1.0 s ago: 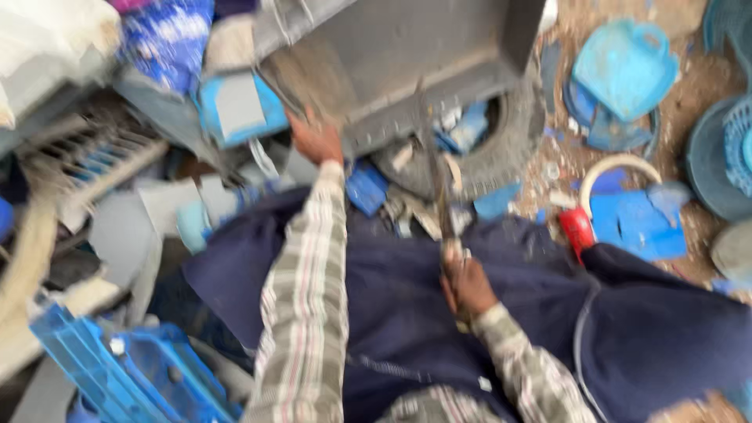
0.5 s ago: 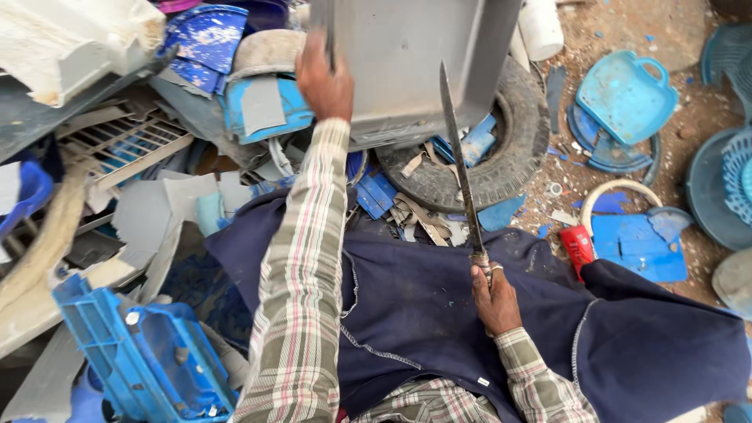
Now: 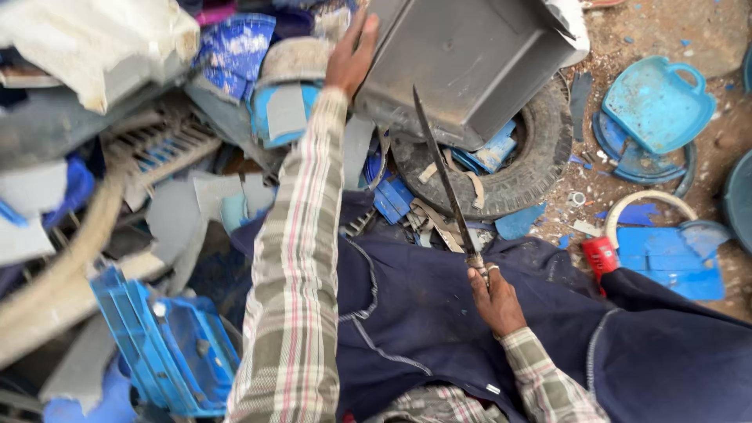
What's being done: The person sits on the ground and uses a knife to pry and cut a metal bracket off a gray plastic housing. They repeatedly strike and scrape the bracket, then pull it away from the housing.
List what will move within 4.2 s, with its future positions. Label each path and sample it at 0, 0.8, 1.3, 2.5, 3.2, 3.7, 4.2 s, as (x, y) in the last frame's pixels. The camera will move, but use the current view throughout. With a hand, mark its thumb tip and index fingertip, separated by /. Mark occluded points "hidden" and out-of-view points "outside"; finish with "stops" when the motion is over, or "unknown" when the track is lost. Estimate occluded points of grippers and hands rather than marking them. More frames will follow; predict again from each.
gray plastic housing: (461, 65) (480, 49) (489, 54) (482, 57) (484, 62) (482, 63) (507, 67)
long knife: (454, 202) (501, 216) (517, 214) (509, 179) (482, 194) (464, 198) (467, 216)
left hand: (384, 21)/(374, 7) outside outside outside/(352, 9) outside/(357, 8) outside/(352, 7) (431, 11)/outside
right hand: (471, 271)/(481, 276) (493, 257)/(502, 249) (510, 269)/(498, 265) (517, 251)/(514, 263) (498, 263)/(489, 282) (481, 257)/(497, 265) (488, 252)/(459, 275)

